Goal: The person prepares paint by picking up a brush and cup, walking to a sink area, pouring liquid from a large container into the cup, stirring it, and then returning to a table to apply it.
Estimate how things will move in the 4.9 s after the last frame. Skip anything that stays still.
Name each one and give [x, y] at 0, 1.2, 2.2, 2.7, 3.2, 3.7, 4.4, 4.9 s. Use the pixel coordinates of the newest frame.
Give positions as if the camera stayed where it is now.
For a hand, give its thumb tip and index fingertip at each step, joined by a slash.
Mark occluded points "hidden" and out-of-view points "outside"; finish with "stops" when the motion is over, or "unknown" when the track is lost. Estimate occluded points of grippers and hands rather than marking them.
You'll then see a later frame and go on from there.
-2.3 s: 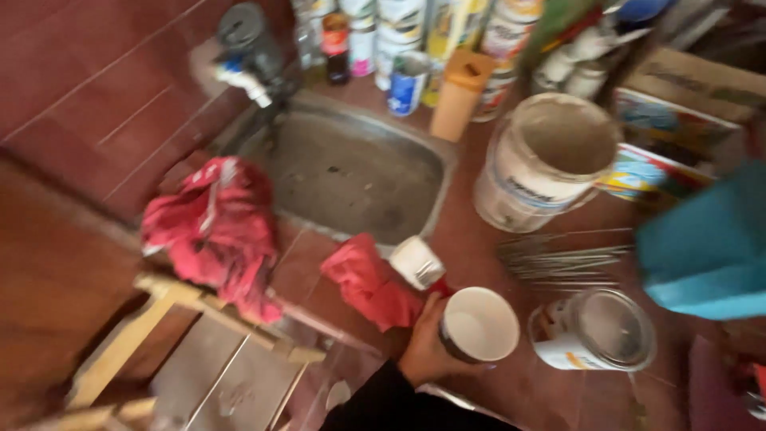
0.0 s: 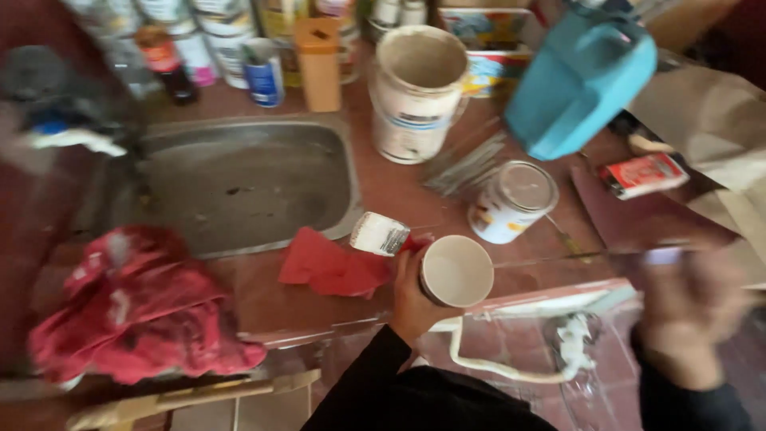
thin metal stirring rod: hidden hidden [476, 234] [473, 251] [457, 253] [453, 256] [467, 256] [470, 239]
right hand: [656, 249]/[651, 242] [473, 243]/[472, 239] [480, 225]/[481, 233] [473, 237]/[476, 248] [454, 239]/[458, 246] [455, 247]/[456, 253] [469, 244]/[469, 249] [483, 228]/[479, 241]

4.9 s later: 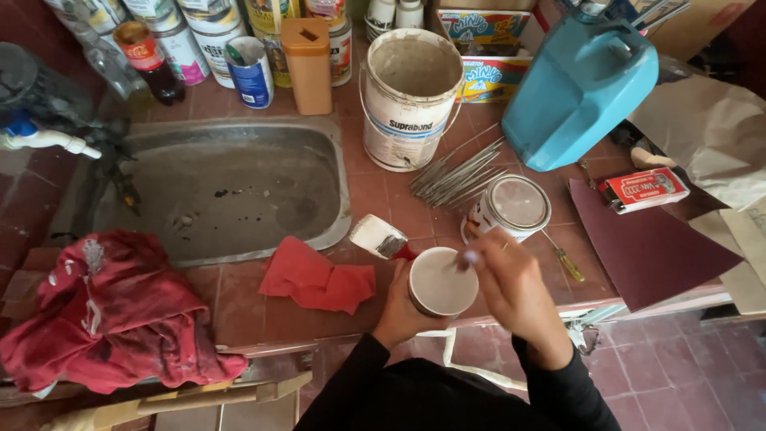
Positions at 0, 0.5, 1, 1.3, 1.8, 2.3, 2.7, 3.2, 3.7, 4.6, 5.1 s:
thin metal stirring rod: [456, 263] [465, 264] [462, 282] [464, 281] [473, 273] [461, 259] [465, 280] [453, 282] [453, 274] [454, 270] [449, 280]
right hand: [470, 253]/[465, 266] [473, 260]/[472, 260] [470, 266]/[468, 278] [470, 266]/[468, 274] [487, 256]/[475, 275] [477, 252]/[471, 266] [470, 261]/[470, 278] [459, 262]/[464, 279] [462, 264]/[454, 264] [457, 268]/[453, 266] [456, 272]/[453, 277]

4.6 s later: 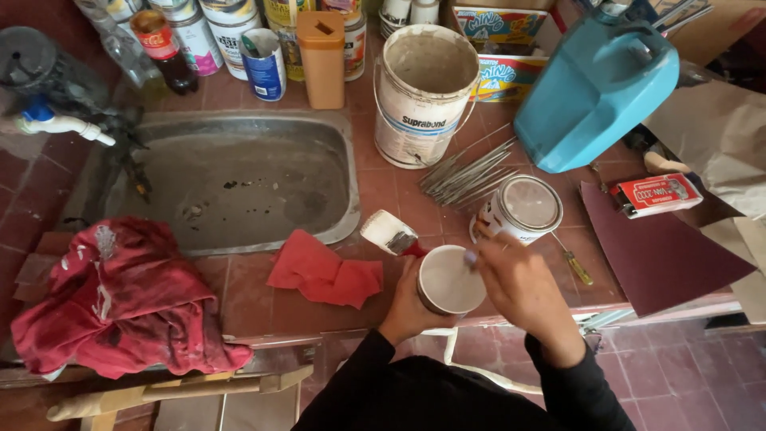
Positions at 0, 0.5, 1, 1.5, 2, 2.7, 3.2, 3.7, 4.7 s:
thin metal stirring rod: [466, 268] [460, 279] [461, 279] [474, 282] [482, 263] [457, 264] [463, 282] [466, 284] [456, 284]
right hand: [468, 266]/[464, 264] [467, 270]/[464, 275] [468, 269]/[463, 274] [483, 265]/[477, 278] [490, 254]/[484, 258] [471, 265]/[463, 269] [471, 271]/[467, 275] [477, 273]/[469, 272] [460, 269]/[462, 275]

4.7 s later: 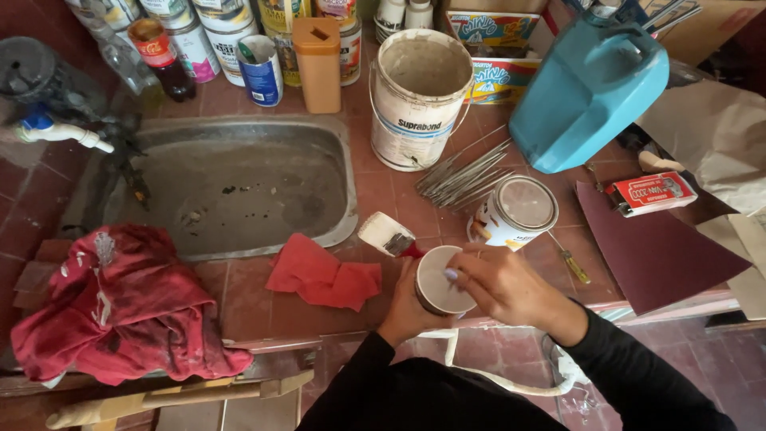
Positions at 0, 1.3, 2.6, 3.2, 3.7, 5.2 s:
thin metal stirring rod: [451, 284] [456, 271] [500, 251] [464, 267] [457, 271] [456, 285]
right hand: [455, 269]/[458, 275] [461, 268]/[461, 272] [536, 234]/[516, 247] [471, 259]/[468, 263] [456, 262]/[462, 271] [465, 270]/[462, 278]

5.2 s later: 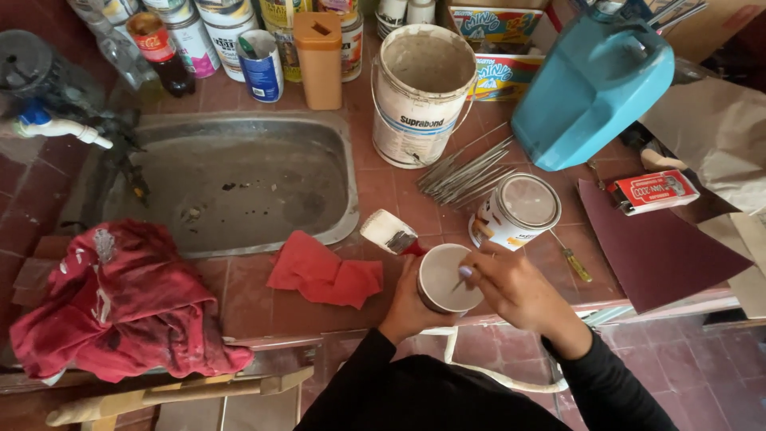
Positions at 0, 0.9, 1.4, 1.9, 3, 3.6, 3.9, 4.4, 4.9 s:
thin metal stirring rod: [458, 284] [458, 270] [484, 279] [473, 266] [479, 260] [476, 261] [475, 262] [458, 267] [459, 275]
right hand: [468, 269]/[464, 277] [468, 266]/[464, 267] [496, 265]/[488, 272] [477, 258]/[472, 264] [489, 258]/[479, 262] [484, 254]/[479, 267] [481, 259]/[478, 267] [469, 264]/[459, 269] [466, 261]/[464, 279]

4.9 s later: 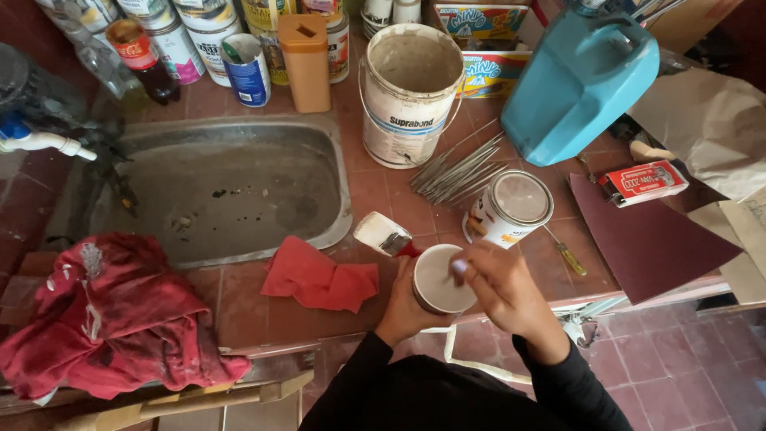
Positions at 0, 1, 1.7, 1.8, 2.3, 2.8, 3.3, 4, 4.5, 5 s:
thin metal stirring rod: [452, 275] [450, 279] [501, 270] [452, 266] [446, 265] [449, 264] [453, 274] [448, 280] [448, 260] [459, 264]
right hand: [459, 261]/[458, 278] [459, 265]/[457, 276] [527, 264]/[510, 261] [475, 265]/[463, 265] [457, 260]/[457, 267] [460, 263]/[452, 260] [456, 267]/[460, 276] [453, 270]/[452, 277] [456, 254]/[457, 263] [459, 257]/[456, 261]

